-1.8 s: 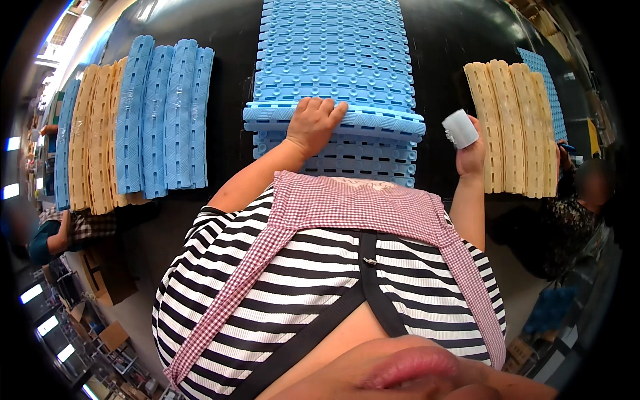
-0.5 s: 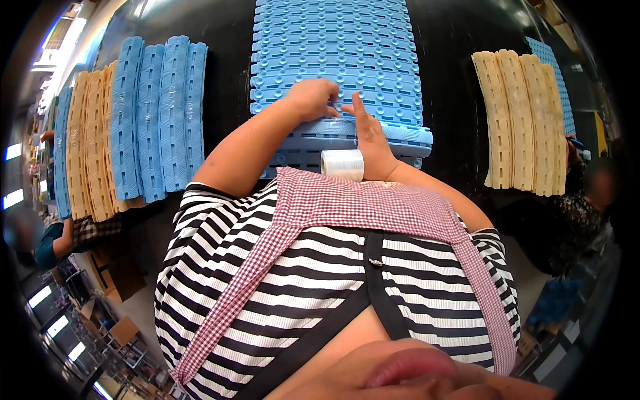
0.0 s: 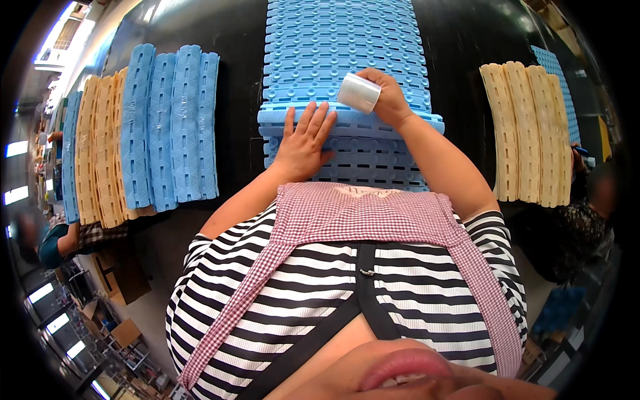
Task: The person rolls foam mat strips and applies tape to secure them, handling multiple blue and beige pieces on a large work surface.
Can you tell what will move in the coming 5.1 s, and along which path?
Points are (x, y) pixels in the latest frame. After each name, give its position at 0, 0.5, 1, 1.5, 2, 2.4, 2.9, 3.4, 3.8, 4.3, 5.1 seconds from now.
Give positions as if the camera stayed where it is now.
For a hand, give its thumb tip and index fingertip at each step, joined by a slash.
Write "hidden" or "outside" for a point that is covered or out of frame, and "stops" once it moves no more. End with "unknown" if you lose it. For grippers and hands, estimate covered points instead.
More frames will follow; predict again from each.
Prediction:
blue perforated mat: (350, 122) (347, 73) (345, 48) (348, 37) (343, 70) (342, 40) (341, 24) (324, 33) (72, 104) (122, 162) (122, 162)
roll of clear tape: (359, 93) (350, 100) (357, 26) (354, 83) (352, 75) (350, 21) (337, 75) (468, 173) (465, 168) (477, 161) (479, 164)
blue perforated mat: (355, 163) (355, 163) (355, 163) (355, 163) (355, 163) (355, 163) (355, 163) (355, 163) (355, 163) (355, 163) (348, 69)
left hand: (330, 150)/(335, 113) (329, 85)/(335, 61) (337, 76)/(338, 41) (332, 54)/(335, 30) (329, 66)/(328, 52) (336, 73)/(334, 39) (338, 43)/(335, 19) (344, 45)/(330, 25) (109, 111)/(87, 122) (238, 131)/(232, 125) (290, 167)/(289, 149)
right hand: (357, 90)/(351, 82) (347, 101)/(347, 78) (353, 30)/(349, 29) (351, 90)/(345, 69) (348, 83)/(346, 67) (349, 25)/(344, 21) (336, 88)/(326, 77) (475, 172)/(474, 171) (471, 164)/(469, 163) (486, 159)/(481, 162) (420, 174)/(421, 159)

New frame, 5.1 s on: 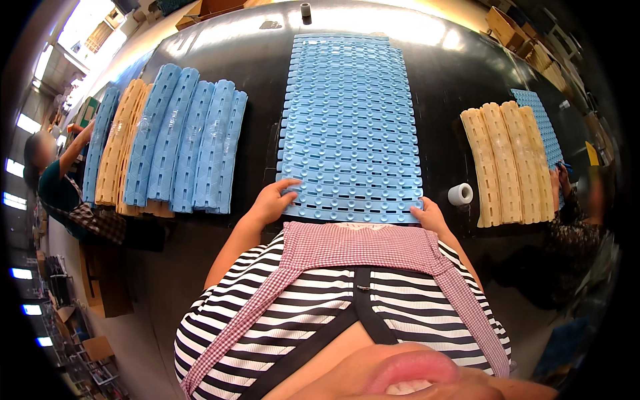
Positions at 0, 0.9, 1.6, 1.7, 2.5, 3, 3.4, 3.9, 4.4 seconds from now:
blue perforated mat: (349, 115) (348, 116) (347, 131) (346, 131) (350, 135) (343, 135) (348, 106) (353, 106) (348, 102)
left hand: (295, 196)/(296, 181) (320, 197)/(324, 181) (325, 188)/(328, 174) (328, 183)/(326, 173) (331, 155)/(323, 153) (345, 183)/(333, 153) (355, 121)/(336, 107) (353, 127)/(346, 115) (346, 137)/(343, 115)
right hand: (409, 209)/(410, 197) (390, 203)/(390, 179) (391, 201)/(388, 193) (390, 192)/(391, 184) (396, 166)/(398, 161) (385, 186)/(391, 159) (391, 131)/(394, 113) (390, 141)/(389, 122) (390, 136)/(389, 120)

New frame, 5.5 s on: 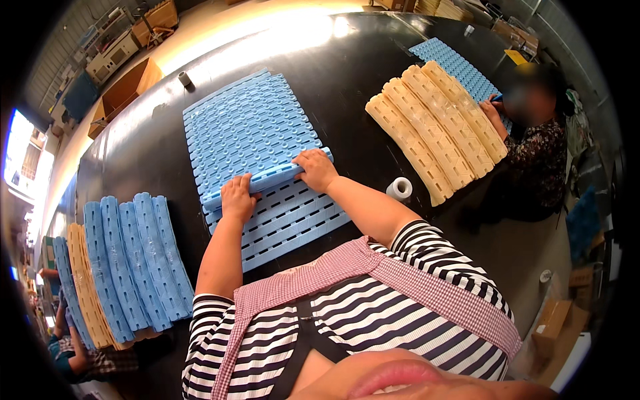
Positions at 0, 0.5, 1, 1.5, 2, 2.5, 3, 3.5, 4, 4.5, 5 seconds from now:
blue perforated mat: (258, 150) (260, 150) (252, 147) (278, 220) (275, 216) (274, 203) (271, 200) (268, 197) (260, 179) (251, 159) (266, 184)
left hand: (256, 196)/(249, 176) (257, 196)/(249, 177) (242, 182)/(234, 165) (282, 257)/(271, 236) (275, 249)/(269, 237) (262, 230)/(263, 217) (267, 222)/(263, 211) (260, 210)/(259, 205) (268, 203)/(257, 181) (246, 161)/(236, 150) (256, 207)/(253, 181)
right hand: (297, 176)/(294, 162) (297, 177)/(294, 164) (291, 157)/(288, 147) (326, 233)/(320, 219) (320, 222)/(321, 207) (303, 233)/(294, 213) (294, 207)/(292, 196) (296, 218)/(285, 199) (269, 182)/(268, 161) (270, 172)/(256, 150) (279, 187)/(272, 178)

